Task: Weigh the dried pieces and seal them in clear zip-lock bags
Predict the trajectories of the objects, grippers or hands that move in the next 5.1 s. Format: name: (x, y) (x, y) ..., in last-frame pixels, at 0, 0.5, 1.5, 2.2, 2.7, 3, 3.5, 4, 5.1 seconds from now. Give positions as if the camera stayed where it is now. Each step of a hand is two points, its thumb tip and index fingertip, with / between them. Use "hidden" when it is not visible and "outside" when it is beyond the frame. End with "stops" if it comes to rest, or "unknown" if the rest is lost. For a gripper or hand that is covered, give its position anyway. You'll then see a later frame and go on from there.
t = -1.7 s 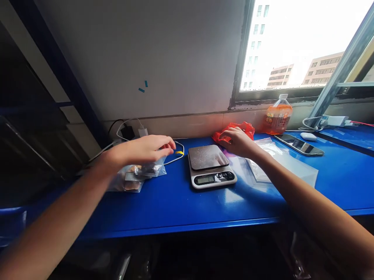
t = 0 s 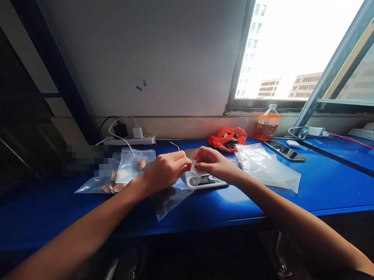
clear zip-lock bag: (171, 193) (172, 197) (175, 199) (171, 199) (175, 204) (195, 226) (202, 227) (199, 224) (203, 218)
left hand: (189, 166)/(187, 169) (193, 170)/(192, 171) (193, 171)/(193, 178) (187, 165)/(190, 166) (189, 180)/(191, 178) (192, 193)/(190, 189) (195, 190)/(190, 188) (195, 182)/(191, 179) (192, 179)/(190, 181)
right hand: (194, 167)/(195, 162) (199, 173)/(201, 167) (205, 171)/(206, 169) (198, 181)/(198, 174) (208, 177)/(205, 177) (209, 184)/(208, 181) (207, 182)/(207, 180) (205, 178)/(207, 175) (209, 176)/(211, 173)

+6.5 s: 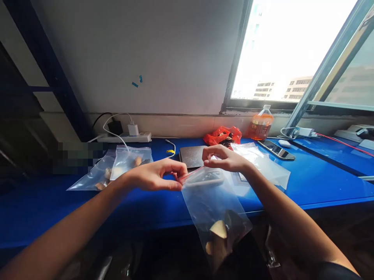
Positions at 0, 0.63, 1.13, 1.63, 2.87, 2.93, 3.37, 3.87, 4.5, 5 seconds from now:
clear zip-lock bag: (214, 212) (173, 156) (208, 115) (247, 110) (242, 119) stops
left hand: (184, 188)/(180, 184) (167, 121)/(167, 118) (189, 100)/(187, 98) (163, 156)/(162, 152) (167, 161)/(169, 155) stops
right hand: (202, 163)/(208, 165) (194, 152)/(194, 168) (223, 127)/(215, 127) (255, 113)/(259, 108) (249, 124)/(252, 119) (249, 124)/(252, 120) (249, 125)/(250, 124) (245, 129)/(246, 122) (246, 126)/(247, 120) unknown

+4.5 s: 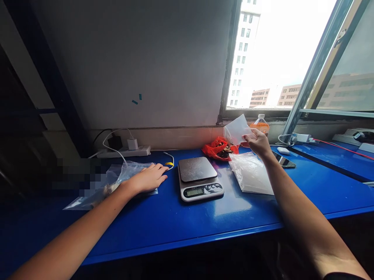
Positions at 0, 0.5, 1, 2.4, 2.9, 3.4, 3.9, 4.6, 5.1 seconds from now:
clear zip-lock bag: (237, 131) (238, 132) (238, 134) (234, 127) (235, 130) (238, 127) (243, 122) (183, 131) (181, 158)
left hand: (166, 176)/(168, 169) (166, 176)/(169, 169) (166, 176)/(169, 169) (166, 176)/(169, 169) (167, 176)/(169, 169) (166, 176)/(169, 169) (166, 176)/(169, 170) (166, 147)/(165, 143) (161, 146)/(161, 142)

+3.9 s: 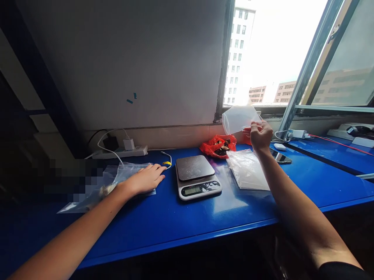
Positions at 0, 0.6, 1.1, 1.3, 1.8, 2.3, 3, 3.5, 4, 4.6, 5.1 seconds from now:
clear zip-lock bag: (240, 120) (179, 130) (178, 157) (178, 158) (180, 193) (184, 208) (181, 216) (182, 229) (186, 226) (184, 225) (181, 219)
left hand: (163, 176)/(166, 170) (161, 147)/(161, 142) (157, 146)/(157, 142) (157, 146)/(157, 142) (166, 157)/(170, 155) (178, 166)/(177, 167) (179, 171)/(177, 172) (182, 178)/(181, 180) (182, 178)/(181, 180) (182, 176)/(181, 177) (179, 173)/(177, 175)
right hand: (253, 124)/(251, 124) (203, 144)/(198, 148) unknown

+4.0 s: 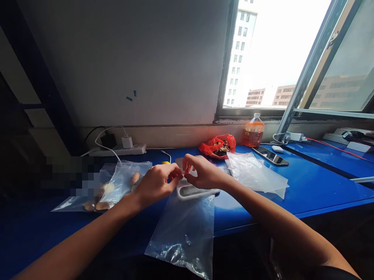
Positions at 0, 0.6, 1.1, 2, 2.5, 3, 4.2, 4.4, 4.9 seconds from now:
clear zip-lock bag: (184, 226) (182, 225) (179, 219) (185, 218) (182, 214) (176, 212) (171, 211) (172, 212) (167, 210)
left hand: (181, 177)/(180, 179) (181, 175)/(180, 177) (178, 172)/(176, 174) (181, 175)/(180, 174) (180, 175)/(179, 174) (178, 173)/(178, 173) (178, 173)/(178, 171) (179, 174)/(178, 173) (177, 171)/(177, 170)

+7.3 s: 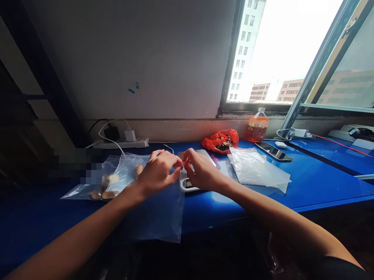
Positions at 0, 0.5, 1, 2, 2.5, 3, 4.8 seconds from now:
clear zip-lock bag: (157, 208) (159, 206) (167, 209) (172, 206) (199, 172) (255, 138) (253, 168)
left hand: (181, 168)/(180, 169) (181, 165)/(180, 165) (181, 165)/(180, 167) (180, 165)/(180, 165) (168, 152)/(167, 154) (138, 158)/(135, 155) (140, 165)/(139, 160)
right hand: (189, 170)/(185, 166) (187, 164)/(189, 157) (190, 164)/(186, 157) (192, 163)/(186, 162) (211, 143)/(207, 140) (269, 117)/(270, 113) (238, 149)/(237, 148)

